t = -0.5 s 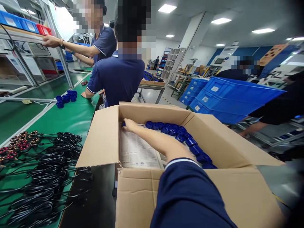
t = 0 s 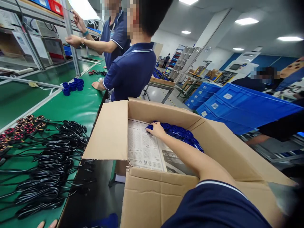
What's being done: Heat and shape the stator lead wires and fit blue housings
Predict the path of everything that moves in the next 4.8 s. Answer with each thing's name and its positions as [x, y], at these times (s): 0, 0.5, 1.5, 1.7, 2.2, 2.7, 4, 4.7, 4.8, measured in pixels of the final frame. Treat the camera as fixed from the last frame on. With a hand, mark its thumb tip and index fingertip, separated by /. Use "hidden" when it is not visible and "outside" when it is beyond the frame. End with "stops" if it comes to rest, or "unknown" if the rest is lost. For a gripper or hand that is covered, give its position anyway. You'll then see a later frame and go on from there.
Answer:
blue plastic housing: [150, 128] [155, 118] hidden hidden hidden hidden hidden hidden hidden
right hand: [146, 130]/[150, 126] [162, 118]/[157, 118] unknown

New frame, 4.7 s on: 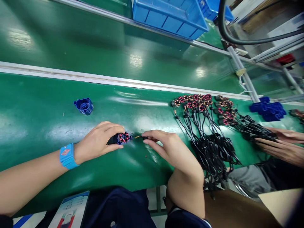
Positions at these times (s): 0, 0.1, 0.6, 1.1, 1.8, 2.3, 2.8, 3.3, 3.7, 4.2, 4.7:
blue plastic housing: [123, 139] [123, 139] [124, 138] [121, 134] [120, 141] [118, 135] [118, 134] [120, 132] [120, 131] [118, 129] [117, 131]
copper-wound stator with black cable: [144, 138] [145, 141] [138, 144] [141, 134] [136, 129] [131, 129] [128, 129] [126, 133] [125, 135] [124, 132] [122, 129]
left hand: [123, 146]/[125, 132] [123, 146]/[125, 132] [123, 146]/[125, 131] [122, 143]/[121, 133] [123, 152]/[124, 140] [122, 142]/[120, 132] [124, 144]/[117, 131] [120, 136]/[118, 130] [119, 136]/[118, 130] [116, 136]/[116, 126] [117, 135]/[118, 126]
right hand: [146, 141]/[143, 138] [146, 143]/[142, 139] [140, 148]/[135, 143] [142, 138]/[139, 132] [137, 132]/[135, 126] [135, 133]/[132, 129] [131, 133]/[130, 132] [126, 137]/[122, 136] [125, 140]/[123, 143] [125, 139]/[120, 137] [119, 138]/[120, 129]

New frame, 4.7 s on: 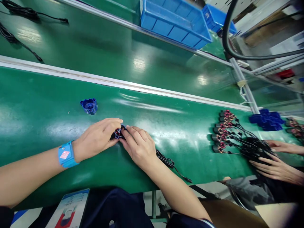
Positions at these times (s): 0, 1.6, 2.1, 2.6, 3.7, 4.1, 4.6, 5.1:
blue plastic housing: [119, 132] [153, 95] stops
blue plastic housing: [89, 106] [89, 106] [99, 119] [108, 129] [116, 135] [120, 137] [117, 137] [115, 136]
copper-wound stator with black cable: [124, 130] [158, 137] [177, 122] stops
copper-wound stator with black cable: hidden hidden [228, 149] [284, 190] [162, 145] [162, 145] [159, 144] [156, 143]
left hand: [119, 136]/[121, 127] [122, 146]/[129, 125] unknown
right hand: [121, 139]/[122, 130] [168, 148]/[169, 144] [224, 148]/[226, 146] [303, 157]/[282, 146] [124, 145]/[121, 133] [126, 148]/[125, 135] [117, 145]/[119, 131] [113, 147]/[115, 132]

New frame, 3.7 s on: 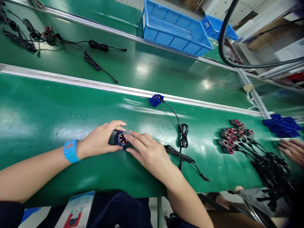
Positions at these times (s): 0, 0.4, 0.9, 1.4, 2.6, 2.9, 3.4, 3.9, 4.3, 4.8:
blue plastic housing: [121, 139] [125, 140] [122, 140] [121, 139] [119, 141] [120, 135] [119, 135] [118, 133] stops
copper-wound stator with black cable: [166, 149] [167, 149] [164, 148] [161, 147] [149, 140] [156, 145] [149, 148] [157, 151] stops
left hand: [121, 145]/[125, 126] [124, 150]/[126, 139] [122, 146]/[125, 134] [119, 146]/[122, 130] [123, 144]/[125, 138] [126, 143]/[118, 132] [121, 138]/[117, 133] [118, 139]/[119, 129] [119, 138]/[121, 134] [118, 142]/[126, 137]
right hand: [129, 148]/[126, 136] [132, 151]/[130, 138] [123, 148]/[125, 135] [118, 150]/[121, 135] [136, 139]/[134, 134] [126, 140]/[126, 136] [125, 144]/[116, 135] [125, 141]/[119, 134] [124, 140]/[120, 133] [123, 140]/[127, 136]

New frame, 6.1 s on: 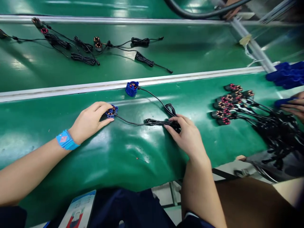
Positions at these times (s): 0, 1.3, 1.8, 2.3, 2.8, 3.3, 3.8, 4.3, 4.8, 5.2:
blue plastic housing: [112, 112] [175, 85] stops
copper-wound stator with black cable: [151, 122] [199, 119] stops
pair of stators with black cables: [133, 49] hidden [151, 48] [157, 31] [139, 125] [136, 127] stops
bunch of three stators with black cables: [69, 46] [69, 46] [69, 46] [69, 46] [69, 46] [109, 49] [125, 60] [134, 59] [139, 60] [139, 62]
right hand: [167, 125]/[169, 120] [168, 79]/[165, 64] [166, 57]/[167, 50] [182, 39]/[180, 39] [152, 104]/[150, 99] [111, 45]/[114, 42] [131, 63]/[136, 62] [149, 44]/[149, 41] [143, 64]/[148, 60] [147, 70]/[149, 66]

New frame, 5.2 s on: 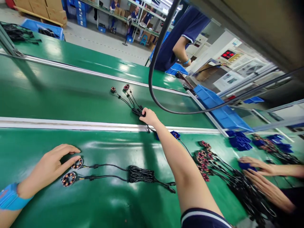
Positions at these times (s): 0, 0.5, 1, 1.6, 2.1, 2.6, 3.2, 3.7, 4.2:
bunch of three stators with black cables: [135, 108] [140, 117] [161, 148] [166, 145] [145, 152] [127, 159] [122, 159] [140, 177] [135, 213]
left hand: [77, 160]/[78, 154] [75, 152]/[73, 141] [130, 120]/[137, 110] [142, 116]/[143, 113] [96, 135]/[97, 131] [78, 153]/[79, 150] [83, 164]/[88, 142] [108, 180]/[110, 153] [106, 89]/[107, 76]
right hand: [141, 118]/[143, 115] [142, 123]/[145, 119] [161, 159]/[162, 154] [169, 161]/[170, 157] [152, 162]/[150, 156] [147, 168]/[146, 161] [141, 177]/[140, 152] unknown

